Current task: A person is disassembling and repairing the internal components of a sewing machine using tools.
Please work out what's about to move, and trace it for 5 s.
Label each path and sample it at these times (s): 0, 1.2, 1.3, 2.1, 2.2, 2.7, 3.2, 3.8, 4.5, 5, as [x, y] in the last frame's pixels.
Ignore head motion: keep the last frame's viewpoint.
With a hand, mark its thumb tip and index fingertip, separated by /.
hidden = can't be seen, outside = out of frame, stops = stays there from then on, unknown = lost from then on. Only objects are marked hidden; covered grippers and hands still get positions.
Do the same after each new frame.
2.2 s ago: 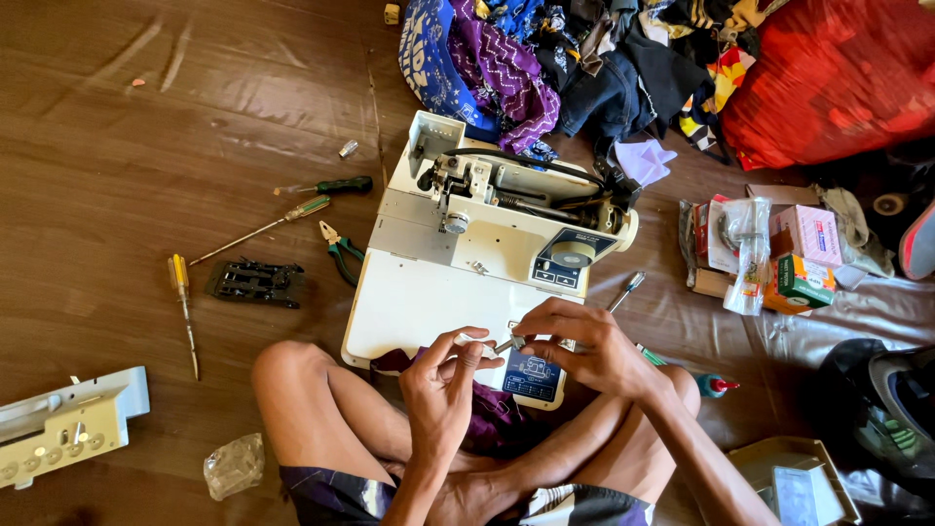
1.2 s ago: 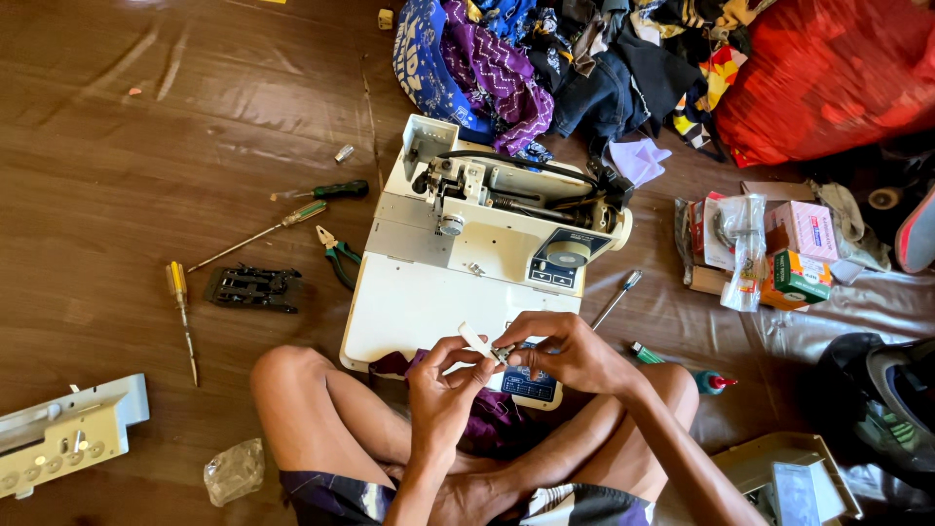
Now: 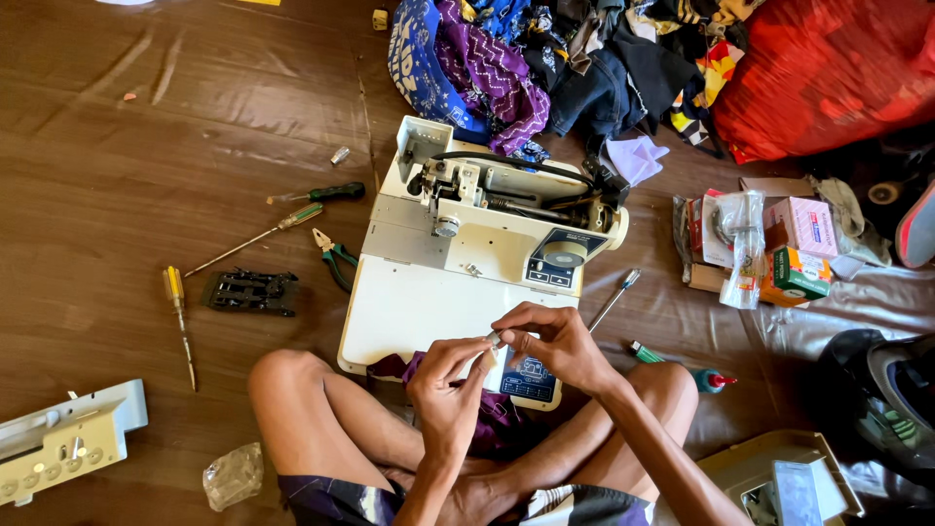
white plastic lever with metal shaft: [485, 348] [513, 261] [517, 256] [522, 248] [520, 249] [521, 246] [521, 246] [519, 249] [528, 256] [527, 256]
small gray metal fitting: [497, 339] [495, 252] [498, 246] [507, 238] [505, 237] [506, 235] [508, 235] [505, 238] [512, 249] [509, 249]
left hand: [495, 359]/[488, 345] [500, 252]/[495, 256] [503, 245]/[499, 250] [510, 237]/[508, 243] [508, 237]/[507, 243] [504, 236]/[503, 239] [500, 233]/[504, 237] [507, 231]/[512, 237] [514, 243]/[516, 245] [512, 245]/[515, 247]
right hand: [504, 339]/[491, 330] [540, 252]/[523, 251] [539, 255]/[525, 254] [539, 253]/[539, 252] [536, 254]/[535, 251] [536, 249]/[536, 247] [535, 246]/[536, 245] [530, 258]/[529, 256] [535, 265]/[537, 260] [532, 266]/[536, 259]

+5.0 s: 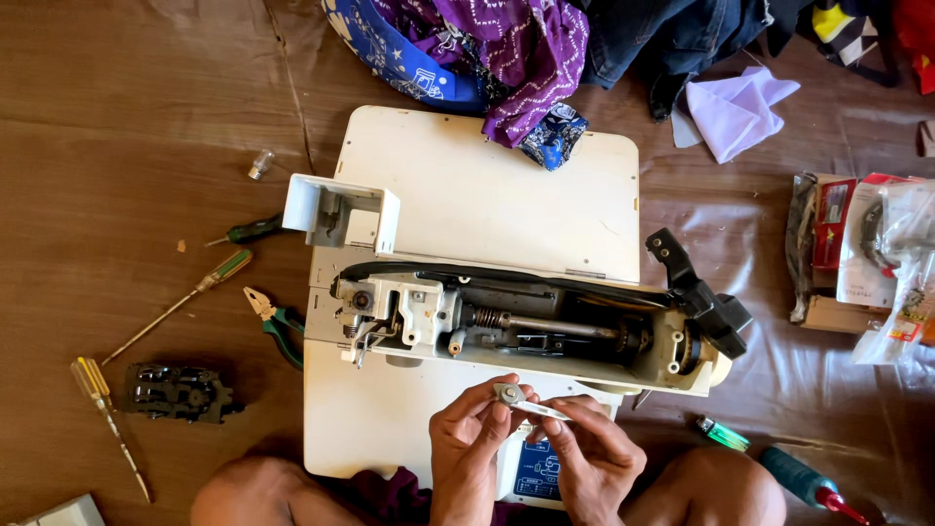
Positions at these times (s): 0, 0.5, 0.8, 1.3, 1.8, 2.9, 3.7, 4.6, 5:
white plastic lever with metal shaft: [538, 409] [532, 409] [537, 409] [552, 444] [555, 498] [475, 416] [461, 410] [474, 407] [472, 410]
small gray metal fitting: [507, 393] [505, 389] [508, 388] [515, 431] [522, 472] [510, 401] [495, 396] [508, 394] [508, 395]
left hand: [507, 409]/[518, 380] [503, 400]/[519, 384] [506, 400]/[517, 381] [514, 447]/[524, 414] [534, 524]/[481, 481] [504, 421]/[497, 403] [489, 413]/[483, 397] [501, 410]/[499, 395] [500, 414]/[497, 396]
right hand: [546, 425]/[552, 407] [546, 423]/[550, 405] [551, 420]/[552, 406] [566, 458]/[565, 440] [582, 519]/[580, 495] [564, 331]/[513, 321] [532, 333]/[517, 349] [549, 336]/[521, 359] [529, 332]/[508, 359]

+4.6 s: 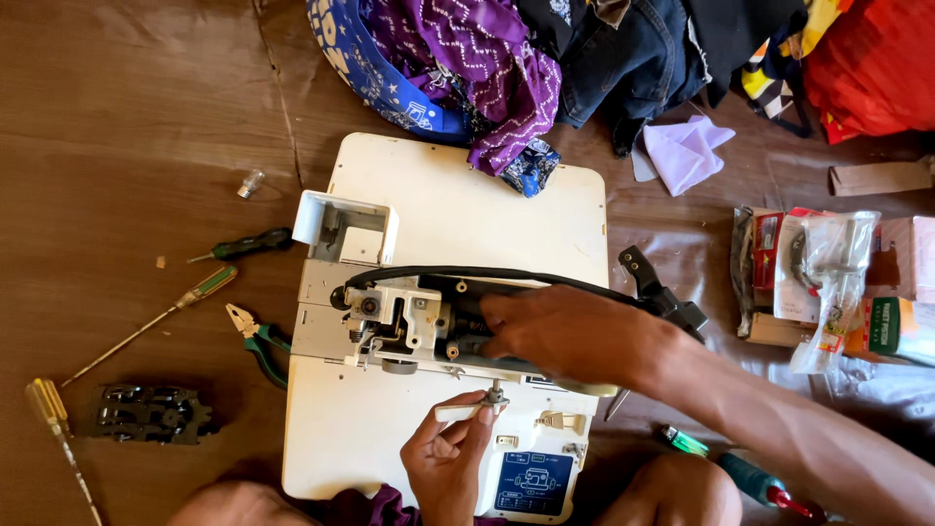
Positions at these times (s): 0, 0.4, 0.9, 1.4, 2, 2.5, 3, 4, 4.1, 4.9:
white plastic lever with metal shaft: [463, 412] [463, 414] [465, 410] [470, 399] [475, 414] [485, 454] outside outside outside outside
small gray metal fitting: [495, 399] [497, 399] [499, 398] [501, 393] [512, 406] [519, 444] [535, 525] outside outside outside
left hand: [489, 414]/[486, 401] [490, 416]/[486, 400] [490, 412]/[486, 401] [494, 403]/[493, 392] [500, 417]/[503, 406] [516, 455]/[501, 430] [534, 519]/[499, 488] outside outside outside
right hand: [534, 343]/[508, 365] [517, 339]/[496, 365] [533, 329]/[531, 354] [574, 348]/[514, 335] [542, 383]/[510, 370] [547, 439]/[519, 430] outside outside outside outside

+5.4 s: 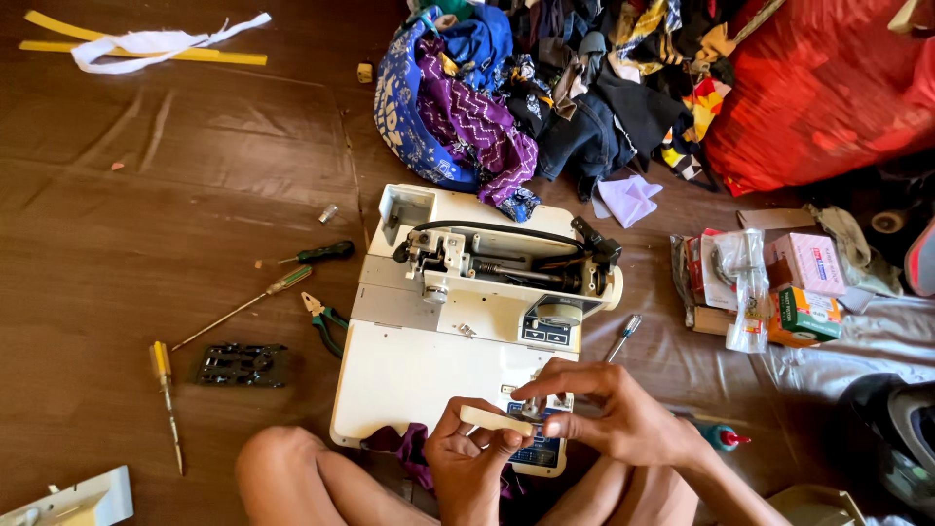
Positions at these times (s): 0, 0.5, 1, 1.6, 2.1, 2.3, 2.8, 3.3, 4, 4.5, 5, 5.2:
white plastic lever with metal shaft: [495, 421] [479, 461] [475, 472] [483, 477] [485, 475] [481, 472] [479, 473] [489, 471] [484, 472] [483, 468] [482, 474] [476, 472]
small gray metal fitting: [532, 412] [516, 467] [516, 479] [523, 478] [522, 472] [517, 467] [514, 469] [518, 476] [521, 473] [520, 470] [519, 483] [513, 483]
left hand: [524, 427]/[500, 421] [503, 472]/[495, 450] [503, 475]/[493, 461] [472, 473]/[490, 480] [480, 473]/[495, 478] [478, 472]/[494, 462] [481, 473]/[491, 471] [487, 476]/[504, 464] [475, 473]/[495, 465] [477, 473]/[494, 456] [475, 474]/[495, 464] [469, 474]/[487, 455]
right hand: [546, 428]/[515, 400] [531, 473]/[510, 458] [528, 486]/[502, 476] [534, 489]/[510, 470] [534, 483]/[512, 468] [533, 473]/[508, 455] [532, 472]/[506, 457] [538, 482]/[508, 469] [537, 482]/[515, 468] [537, 477]/[516, 459] [536, 490]/[510, 464] [532, 492]/[505, 461]

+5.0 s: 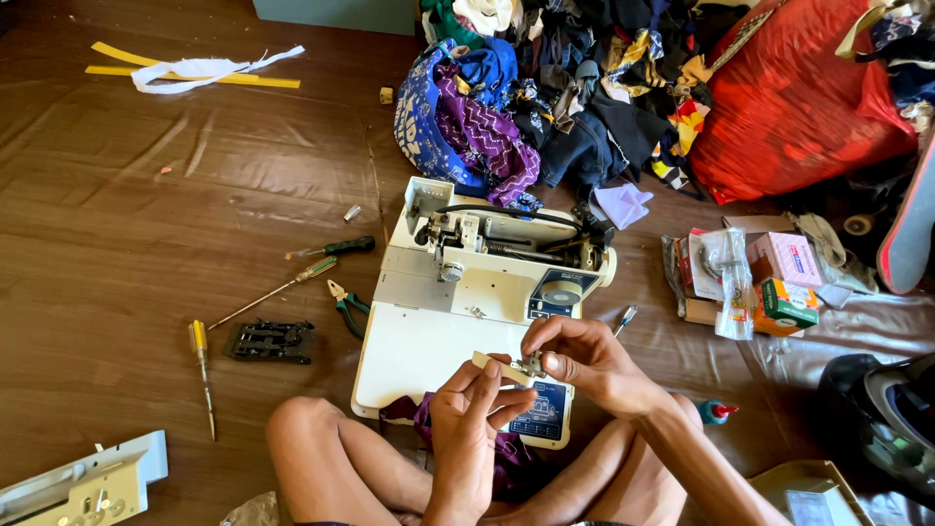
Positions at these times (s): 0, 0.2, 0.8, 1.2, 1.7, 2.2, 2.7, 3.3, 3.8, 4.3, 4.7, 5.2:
white plastic lever with metal shaft: [501, 370] [497, 368] [491, 370] [481, 378] [478, 391] [489, 418] [483, 429] [480, 397] [489, 289] stops
small gray metal fitting: [532, 364] [527, 365] [524, 368] [527, 340] [515, 389] [521, 389] [523, 397] [519, 377] [529, 286] stops
left hand: [497, 366]/[511, 366] [492, 364]/[505, 361] [489, 369]/[502, 375] [478, 375]/[488, 376] [476, 387]/[488, 385] [503, 408]/[500, 406] [485, 418]/[491, 422] [492, 385]/[486, 389] [494, 292]/[494, 270] stops
right hand: [546, 362]/[525, 355] [542, 367]/[520, 354] [542, 369]/[520, 364] [541, 338]/[525, 334] [517, 399]/[505, 384] [529, 385]/[522, 374] [536, 401]/[532, 391] [522, 377]/[525, 378] [522, 292]/[530, 294] [527, 291]/[541, 282] [529, 298]/[546, 290] [529, 296]/[538, 288]

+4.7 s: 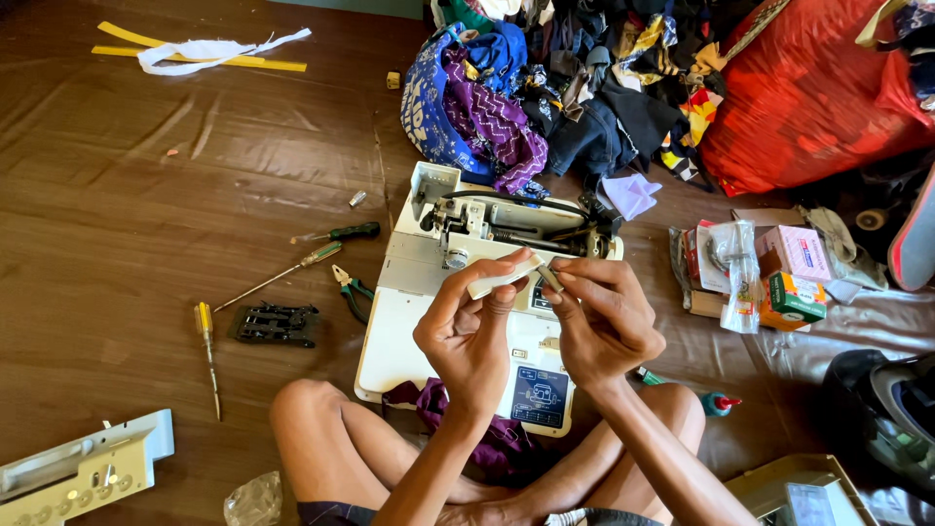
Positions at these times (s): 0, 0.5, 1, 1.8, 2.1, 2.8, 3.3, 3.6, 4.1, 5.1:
white plastic lever with metal shaft: [505, 275] [502, 275] [526, 279] [513, 313] [505, 322] [517, 310] [523, 312] [525, 320] stops
small gray metal fitting: [552, 269] [546, 272] [564, 273] [570, 316] [569, 326] [551, 310] [567, 320] [574, 327] [571, 332] [564, 315]
left hand: [514, 279]/[515, 264] [511, 276]/[511, 261] [544, 285]/[532, 263] [523, 318]/[518, 306] [516, 326]/[505, 314] [531, 318]/[531, 299] [536, 317]/[533, 301] [542, 325]/[536, 309] [538, 333]/[533, 316] [537, 324]/[535, 311]
right hand: [543, 286]/[560, 278] [543, 284]/[552, 276] [564, 278]/[561, 290] [580, 327]/[583, 324] [576, 332]/[589, 344] [551, 315]/[548, 304] [572, 330]/[567, 312] [580, 336]/[576, 323] [579, 342]/[574, 330] [574, 325]/[570, 314]

